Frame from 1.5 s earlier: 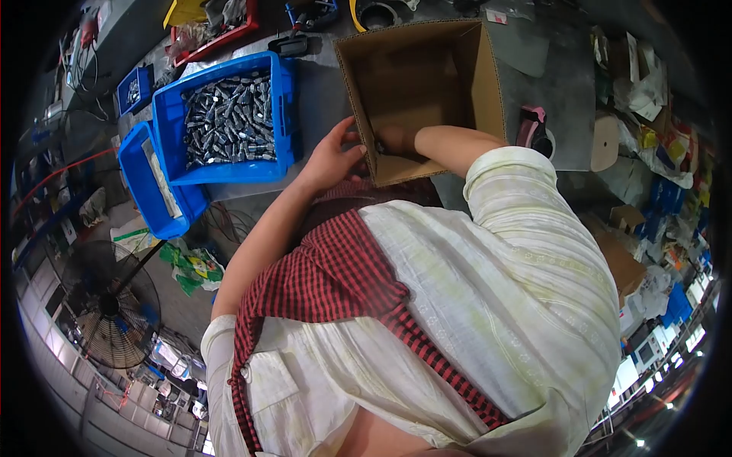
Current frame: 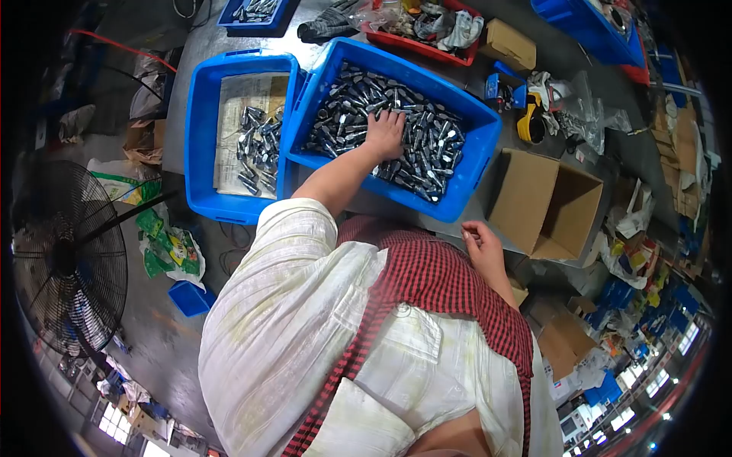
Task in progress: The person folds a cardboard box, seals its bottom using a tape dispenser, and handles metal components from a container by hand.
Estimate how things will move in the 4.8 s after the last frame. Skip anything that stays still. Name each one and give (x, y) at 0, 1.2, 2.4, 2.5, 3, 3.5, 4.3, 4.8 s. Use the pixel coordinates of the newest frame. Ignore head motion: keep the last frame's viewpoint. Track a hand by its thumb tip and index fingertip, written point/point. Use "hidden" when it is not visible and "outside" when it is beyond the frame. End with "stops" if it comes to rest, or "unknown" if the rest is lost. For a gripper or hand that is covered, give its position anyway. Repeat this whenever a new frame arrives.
handful of steel bits: hidden (403, 135) (403, 174) (393, 181) (381, 205) (385, 210) (386, 215) (388, 218)
left hand: (399, 144)/(401, 113) (405, 146)/(408, 131) (416, 151)/(417, 146) (401, 150)/(405, 154) (395, 182)/(401, 188) (399, 191)/(402, 197) (401, 188)/(409, 203) (400, 183)/(406, 209)
right hand: (466, 233)/(465, 227) (459, 225)/(459, 219) (408, 202)/(409, 182) (423, 195)/(418, 180) (421, 193)/(414, 178) (420, 192)/(413, 187) (418, 191)/(414, 186) (417, 189)/(416, 191)

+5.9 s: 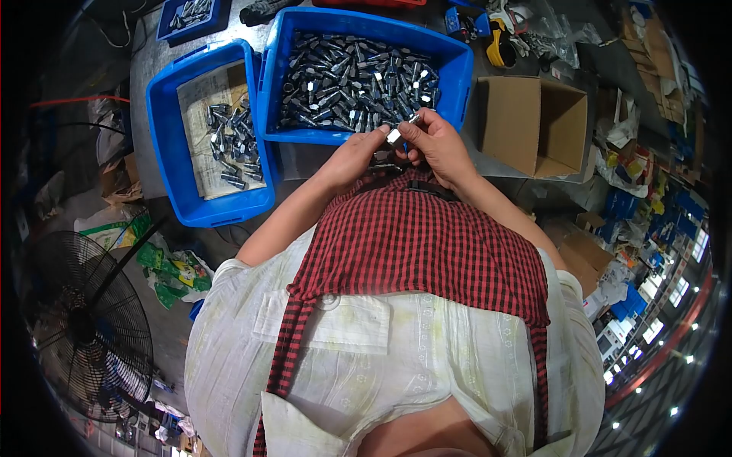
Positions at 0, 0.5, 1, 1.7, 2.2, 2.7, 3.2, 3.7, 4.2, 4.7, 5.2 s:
handful of steel bits: (383, 166) (243, 144) (239, 155) (364, 166) (368, 167) (365, 168) (365, 144) (366, 145) (367, 145) (369, 148) (384, 143)
steel hex bit: (401, 129) (236, 115) (235, 130) hidden hidden hidden hidden hidden hidden hidden hidden
left hand: (385, 125)/(397, 151) (227, 117)/(246, 127) (228, 135)/(240, 143) (355, 120)/(384, 112) (361, 131)/(381, 142) (366, 136)/(379, 145) (385, 154)/(372, 131) (387, 155)/(378, 131) (384, 159)/(371, 134) (359, 138)/(371, 123) (378, 145)/(381, 135)
right hand: (401, 123)/(410, 133) (405, 122)/(395, 125) (396, 123)/(387, 125) (390, 129)/(380, 121) (401, 124)/(385, 118) (395, 125)/(382, 117) (391, 134)/(381, 122) (393, 134)/(383, 124) (388, 140)/(377, 125) (398, 129)/(389, 127) (397, 130)/(390, 125)

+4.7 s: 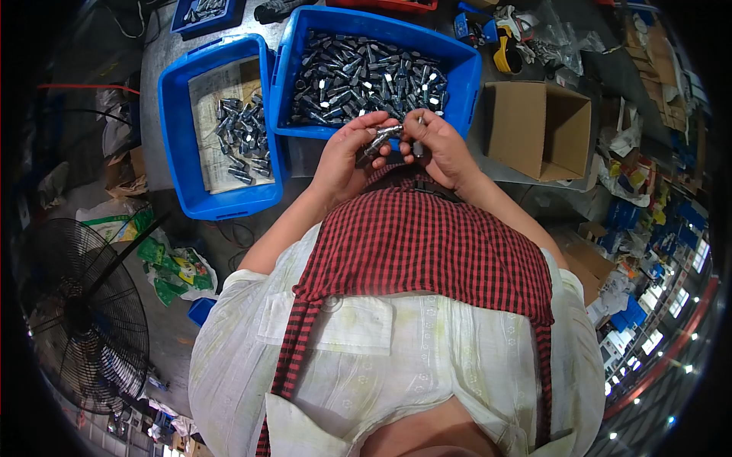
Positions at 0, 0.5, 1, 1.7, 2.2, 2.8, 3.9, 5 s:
handful of steel bits: (382, 141) (397, 136) (395, 145) (392, 137) (394, 134) (422, 137) stops
left hand: (373, 130)/(385, 116) (391, 138)/(394, 129) (383, 132)/(396, 140) (390, 143)/(385, 126) (392, 148)/(383, 127) (374, 119)/(382, 97) (381, 134)/(378, 123) (383, 138)/(377, 114)
right hand: (411, 122)/(402, 121) (410, 124)/(403, 119) (410, 125)/(400, 119) (409, 127)/(400, 115) (409, 126)/(401, 114) (411, 122)/(405, 122) (403, 118)/(392, 108) (407, 118)/(394, 107)

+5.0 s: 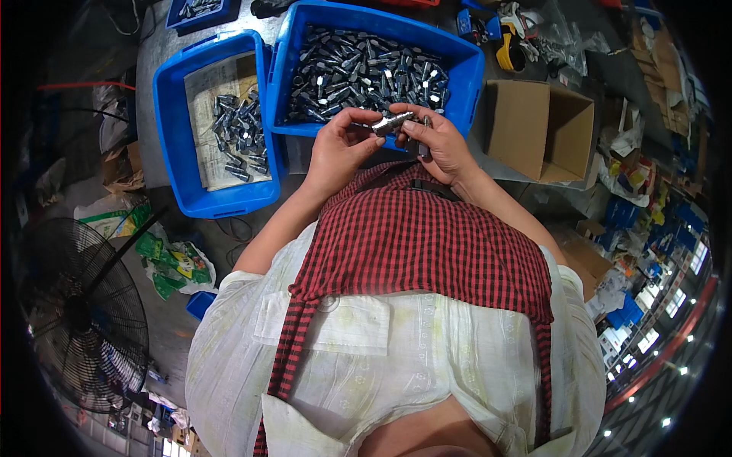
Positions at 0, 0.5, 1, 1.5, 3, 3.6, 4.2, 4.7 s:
handful of steel bits: (419, 139) (435, 138) (441, 134) (427, 137) (420, 134) (420, 134) (426, 136) (429, 146)
steel hex bit: hidden (344, 89) (358, 88) (398, 128) (395, 125) (392, 126) (399, 128) (406, 139)
left hand: (381, 142)/(375, 116) (354, 90)/(353, 82) (359, 91)/(359, 87) (395, 135)/(392, 127) (382, 128)/(386, 126) (387, 143)/(382, 121) (391, 145)/(388, 120) (394, 151)/(393, 133)
right hand: (407, 122)/(394, 109) (445, 106)/(431, 120) (437, 115)/(431, 115) (417, 125)/(406, 118) (410, 121)/(400, 111) (408, 123)/(399, 113) (413, 127)/(405, 117) (418, 137)/(411, 127)

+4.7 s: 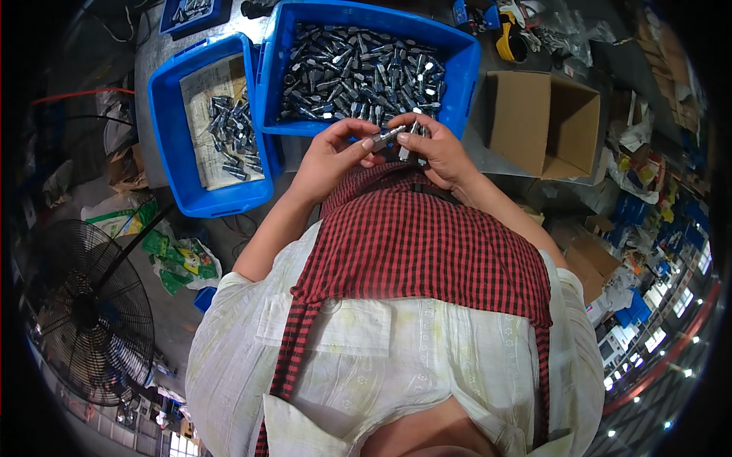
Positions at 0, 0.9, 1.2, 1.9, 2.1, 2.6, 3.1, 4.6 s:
handful of steel bits: (413, 143) (411, 146) (408, 147) (416, 150) (412, 147) (401, 145) (405, 147) (397, 139)
steel hex bit: (388, 137) (242, 127) hidden hidden hidden hidden hidden hidden
steel hex bit: hidden hidden hidden hidden (322, 69) (375, 135) (379, 139) (372, 128)
left hand: (374, 150)/(374, 131) (243, 135)/(237, 127) (243, 152)/(234, 146) (310, 67)/(308, 64) (323, 71)/(319, 64) (356, 132)/(361, 132) (368, 145)/(366, 135) (358, 137)/(361, 132)
right hand: (400, 135)/(393, 123) (409, 123)/(399, 125) (402, 127)/(397, 128) (413, 128)/(409, 128) (408, 123)/(405, 125) (388, 133)/(379, 124) (393, 137)/(384, 125) (385, 128)/(377, 117)

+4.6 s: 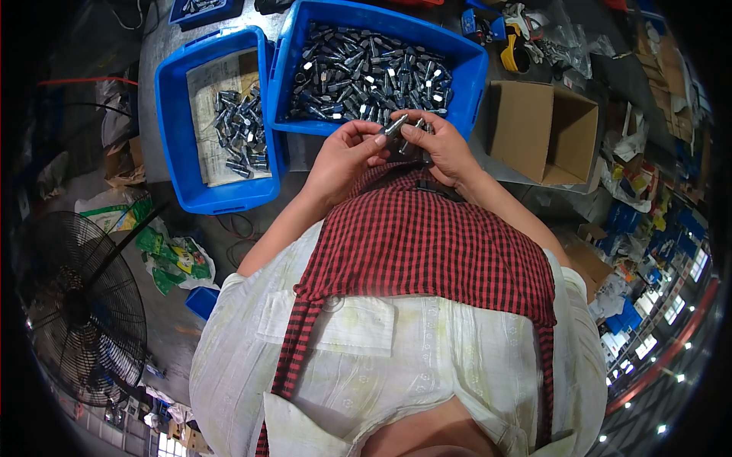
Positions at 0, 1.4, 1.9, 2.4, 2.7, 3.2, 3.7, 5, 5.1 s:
handful of steel bits: (415, 139) (422, 148) (443, 156) (586, 154) (531, 122) (512, 138) (511, 127) (518, 124) (518, 123)
steel hex bit: (392, 128) (402, 137) (427, 144) (579, 145) hidden hidden hidden hidden hidden
left hand: (379, 136)/(381, 131) (388, 157)/(395, 152) (421, 168)/(423, 160) (549, 156)/(540, 126) stops
right hand: (405, 128)/(396, 118) (411, 140)/(401, 125) (435, 147)/(421, 134) (584, 147)/(578, 140) (529, 127)/(525, 118) (511, 145)/(505, 137) (509, 136)/(508, 127) (514, 126)/(510, 122) (514, 127)/(510, 122)

